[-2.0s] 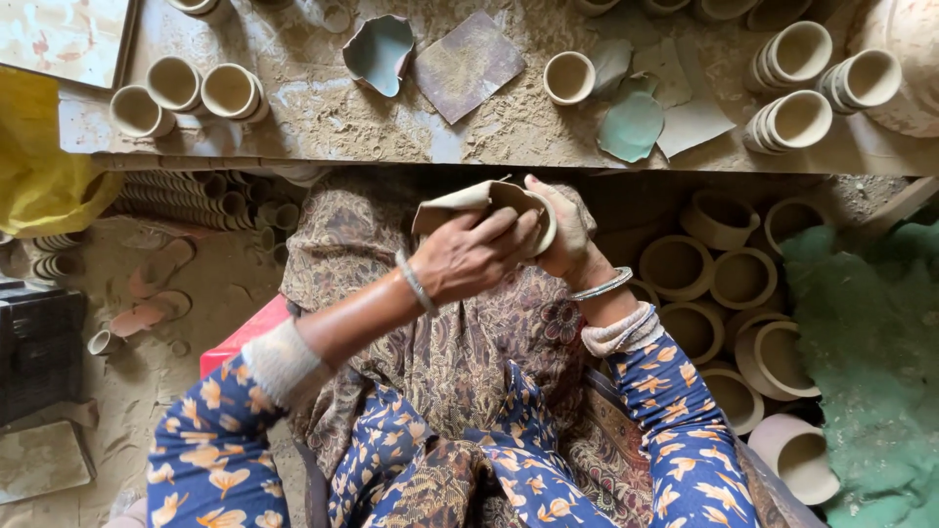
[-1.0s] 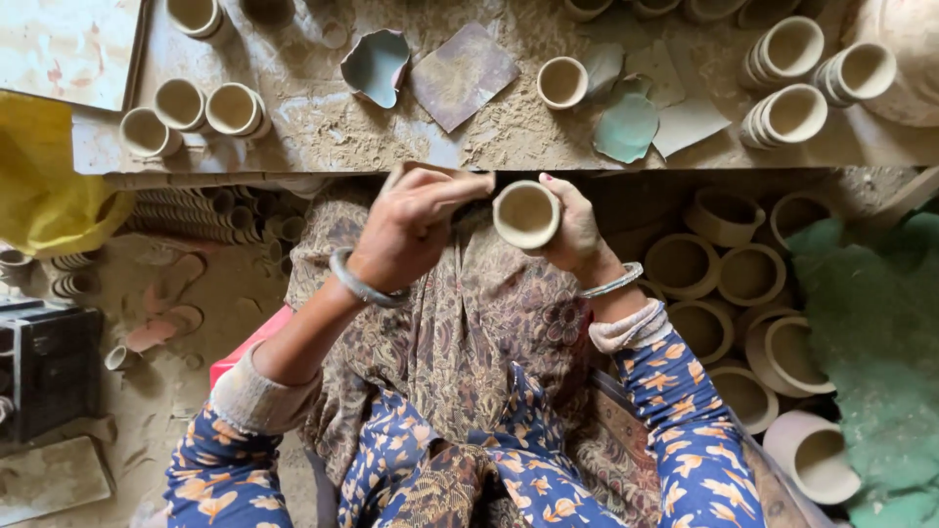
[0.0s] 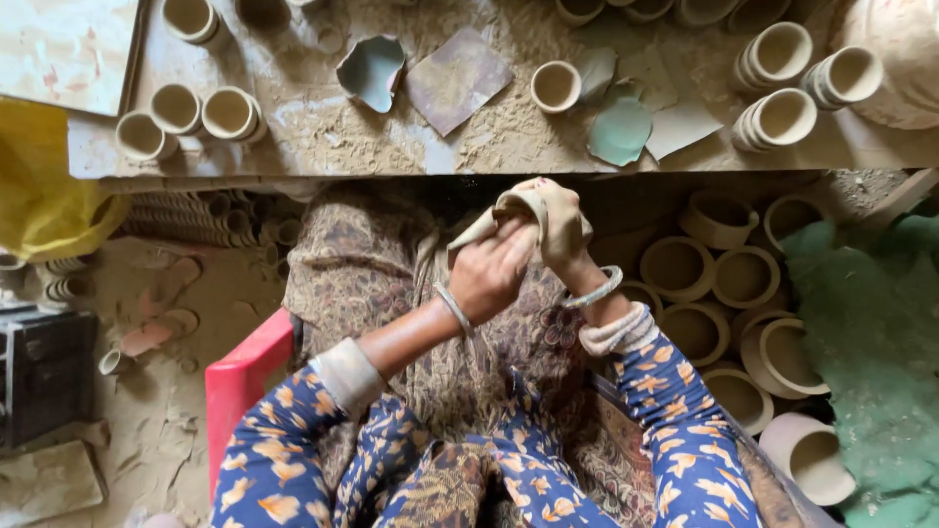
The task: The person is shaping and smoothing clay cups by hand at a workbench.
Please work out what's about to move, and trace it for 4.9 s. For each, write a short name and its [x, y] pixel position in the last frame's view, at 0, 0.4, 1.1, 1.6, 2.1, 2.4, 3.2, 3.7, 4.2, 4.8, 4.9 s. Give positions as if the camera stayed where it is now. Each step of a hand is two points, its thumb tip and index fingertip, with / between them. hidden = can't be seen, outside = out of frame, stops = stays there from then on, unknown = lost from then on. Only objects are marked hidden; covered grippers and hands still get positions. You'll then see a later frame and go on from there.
small clay cup: [525, 214] [523, 204] [510, 197] [519, 209] [517, 200] [518, 220] [519, 213] [520, 216] [489, 214] [457, 212] [451, 207]
worn sandpaper sheet: [483, 226] [475, 182] [468, 218] [457, 215] [482, 220] [472, 229] [470, 224] [407, 186] [473, 222] [421, 175] [476, 224]
left hand: [525, 244]/[536, 214] [487, 218]/[523, 211] [517, 232]/[530, 218] [499, 236]/[516, 217] [531, 246]/[534, 231] [522, 272]/[530, 246] [525, 273]/[531, 249] [428, 205]/[447, 180] [488, 280]/[523, 254] [422, 171]/[452, 166] [476, 238]/[470, 191]
right hand: [522, 209]/[512, 198] [532, 170]/[510, 194] [533, 174]/[500, 197] [544, 170]/[513, 184] [536, 189]/[512, 201] [533, 195]/[509, 210] [529, 195]/[504, 214] [501, 229]/[519, 187] [528, 188]/[488, 204] [445, 209]/[446, 203] [440, 212]/[451, 202]

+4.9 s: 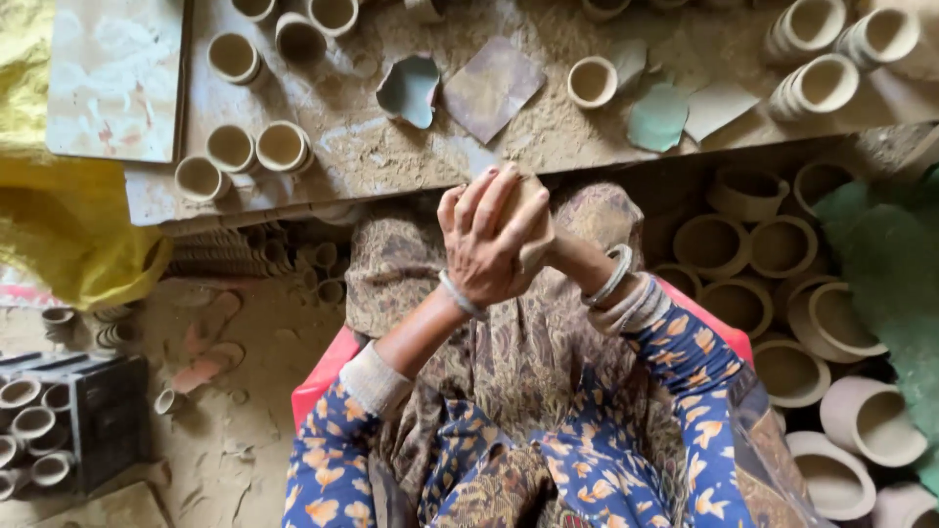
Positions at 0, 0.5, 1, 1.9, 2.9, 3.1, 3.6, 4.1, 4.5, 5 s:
small clay cup: [488, 205] [457, 178] [471, 188] [432, 199] [440, 206] [455, 210] [496, 217] [503, 217] [504, 211] [491, 209]
worn sandpaper sheet: [524, 214] [437, 162] [323, 199] [280, 220] [406, 229] [399, 225] [381, 217] [461, 220] [455, 204] [441, 212]
left hand: [524, 228]/[517, 184] [430, 152]/[444, 139] [287, 195]/[309, 162] [260, 213]/[269, 190] [400, 217]/[420, 185] [388, 220]/[405, 182] [389, 237]/[389, 191] [497, 242]/[503, 224] [486, 235]/[495, 218] [484, 235]/[482, 220]
right hand: [473, 214]/[482, 204] [459, 196]/[453, 181] [481, 216]/[480, 144] [465, 176]/[425, 166] [437, 241]/[446, 174] [459, 243]/[464, 179] [529, 179]/[483, 190] [518, 186]/[487, 199] [523, 180]/[511, 209] [508, 170]/[496, 197]

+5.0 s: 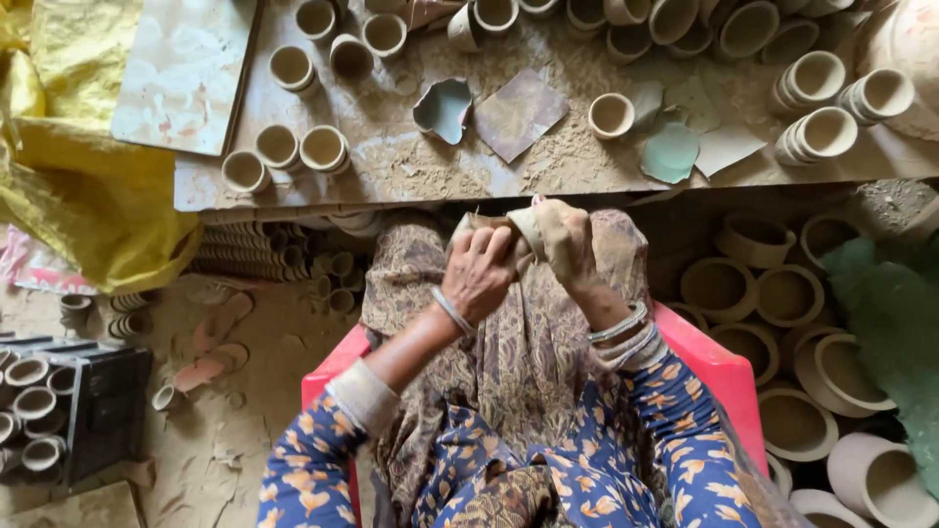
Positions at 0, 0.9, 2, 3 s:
small clay cup: [527, 232] [551, 226] [550, 238] hidden
worn sandpaper sheet: [481, 229] [417, 219] [510, 244] [552, 264]
left hand: [520, 254]/[519, 240] [417, 241]/[412, 195] [532, 261]/[514, 209] [553, 322]/[561, 255]
right hand: [547, 197]/[532, 221] [576, 191]/[544, 197] [574, 210]/[537, 211] [555, 229]/[505, 226]

